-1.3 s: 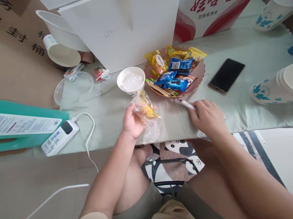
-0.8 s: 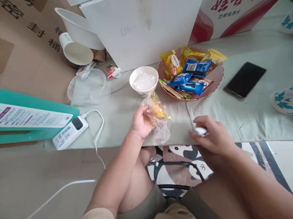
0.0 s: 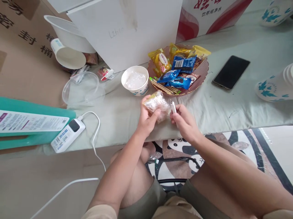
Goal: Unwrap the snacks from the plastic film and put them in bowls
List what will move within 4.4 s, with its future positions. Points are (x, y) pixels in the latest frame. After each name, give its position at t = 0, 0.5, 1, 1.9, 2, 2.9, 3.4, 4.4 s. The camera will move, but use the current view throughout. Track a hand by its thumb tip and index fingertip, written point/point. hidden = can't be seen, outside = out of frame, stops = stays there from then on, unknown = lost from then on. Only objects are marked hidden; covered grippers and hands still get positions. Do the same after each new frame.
yellow snack packet: (155, 104) (148, 100) (148, 105) (173, 110) (174, 112) (170, 117) (166, 121) (180, 68)
clear plastic film: (158, 106) (151, 102) (147, 105) (169, 115) (171, 114) (117, 127) (99, 125) (123, 144)
white utility knife: (174, 109) (166, 116) (179, 110) (188, 112) stops
left hand: (161, 109)/(152, 97) (156, 107)/(149, 97) (139, 104)/(143, 96) (165, 112)/(162, 105) (165, 112)/(161, 106) (41, 120)/(76, 125) unknown
right hand: (169, 113)/(172, 118) (161, 118)/(165, 131) (177, 112)/(177, 109) (172, 120)/(173, 107) (171, 120)/(173, 108) (172, 122)/(167, 113) (160, 126)/(158, 113) (145, 125)/(145, 128)

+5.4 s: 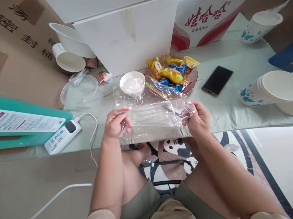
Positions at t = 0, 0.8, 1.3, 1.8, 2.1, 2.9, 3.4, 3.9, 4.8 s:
clear plastic film: (155, 113) (156, 124) (147, 134) (155, 116) (155, 126) (152, 122) (150, 121) (136, 82) hidden
left hand: (128, 114)/(129, 111) (134, 120)/(131, 115) (123, 115)/(130, 103) (149, 120)/(149, 116) (140, 118)/(140, 124) (144, 120)/(141, 108) (140, 119)/(141, 119) (123, 101)/(122, 102) (107, 98)/(109, 103)
right hand: (188, 104)/(183, 107) (189, 107)/(189, 112) (153, 137)/(154, 137) (162, 117)/(157, 114) (167, 115)/(165, 118) (160, 113)/(165, 101) (158, 122)/(157, 121) (138, 94)/(137, 94) unknown

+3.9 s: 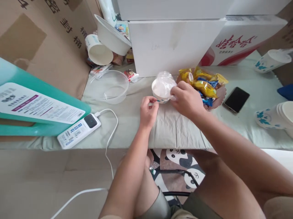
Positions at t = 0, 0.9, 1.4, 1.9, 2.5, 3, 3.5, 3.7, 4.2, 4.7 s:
white utility knife: (205, 125) (205, 125) (205, 125) (205, 125) (200, 120) (195, 123) (212, 120) (230, 121) stops
red and white snack packet: (131, 76) (131, 76) (145, 78) (173, 82) (171, 114) (182, 119) (172, 114) (178, 117) (186, 127) (182, 126)
clear plastic film: (132, 77) (132, 77) (147, 79) (174, 82) (172, 115) (181, 120) (171, 114) (176, 117) (173, 117) (172, 119)
left hand: (157, 102)/(156, 102) (144, 96)/(145, 101) (136, 97)/(137, 104) (149, 98)/(149, 98) (172, 114)/(167, 104) (177, 126)/(180, 114) (174, 123)/(173, 113) (179, 118)/(176, 119) (167, 115)/(159, 112) (175, 114)/(168, 114)

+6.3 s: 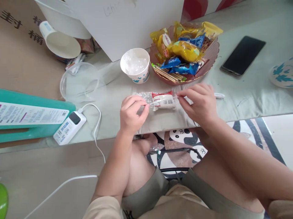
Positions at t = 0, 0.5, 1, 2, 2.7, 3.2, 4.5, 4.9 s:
red and white snack packet: (163, 100) (167, 103) (166, 102) (168, 106) (210, 54) (153, 46) (157, 53) (157, 53)
clear plastic film: (157, 100) (170, 113) (169, 114) (152, 116) (164, 113) (155, 115) (162, 111) (161, 110)
left hand: (147, 105)/(148, 108) (161, 121)/(161, 107) (157, 108)/(158, 110) (135, 93)/(133, 95) (136, 94)/(135, 96) (135, 96)/(133, 99) (137, 105)/(137, 102) (133, 103)/(130, 102)
right hand: (180, 94)/(177, 98) (179, 113)/(177, 112) (176, 107)/(172, 100) (171, 113)/(166, 103) (216, 58)/(196, 53) (156, 56)/(148, 48) (190, 89)/(189, 89) (188, 91)/(188, 91)

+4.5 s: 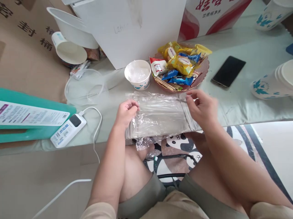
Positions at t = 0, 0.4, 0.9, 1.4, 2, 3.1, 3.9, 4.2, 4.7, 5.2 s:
clear plastic film: (161, 116) (161, 115) (157, 111) (160, 114) (167, 118) (164, 138) (162, 110) (162, 109) (167, 110) (161, 107)
left hand: (138, 110)/(138, 108) (136, 108)/(132, 106) (131, 97)/(128, 98) (139, 103)/(138, 103) (138, 111)/(136, 112) (146, 123)/(146, 113) (151, 105)/(146, 108) (158, 111)/(149, 107) (145, 107)/(165, 118) (158, 115)/(157, 110)
right hand: (186, 97)/(185, 97) (184, 99)/(184, 99) (178, 110)/(179, 101) (184, 107)/(187, 105) (194, 106)/(198, 108) (165, 135)/(165, 134) (165, 107)/(169, 111) (162, 109)/(167, 113) (171, 115)/(173, 119) (170, 115)/(166, 112)

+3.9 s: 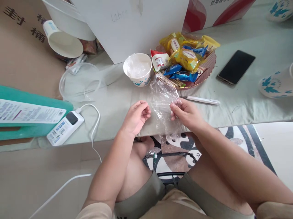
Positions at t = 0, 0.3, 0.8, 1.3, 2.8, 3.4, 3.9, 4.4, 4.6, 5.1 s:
clear plastic film: (164, 108) (163, 107) (169, 109) (162, 105) (161, 112) (164, 119) (163, 118) (164, 115) (161, 116) (166, 111)
left hand: (152, 103)/(146, 106) (159, 110)/(150, 104) (146, 105)/(167, 118) (159, 114)/(158, 108) (149, 105)/(136, 102) (162, 108)/(158, 106) (158, 113)/(157, 106) (156, 116)/(152, 112) (157, 118)/(152, 101) (166, 116)/(164, 113)
right hand: (167, 105)/(171, 110) (164, 107)/(169, 111) (174, 115)/(176, 118) (172, 114)/(168, 110) (180, 105)/(175, 100) (170, 111)/(174, 108) (168, 111)/(171, 110) (174, 108)/(175, 106) (168, 116)/(167, 115) (166, 116)/(163, 109)

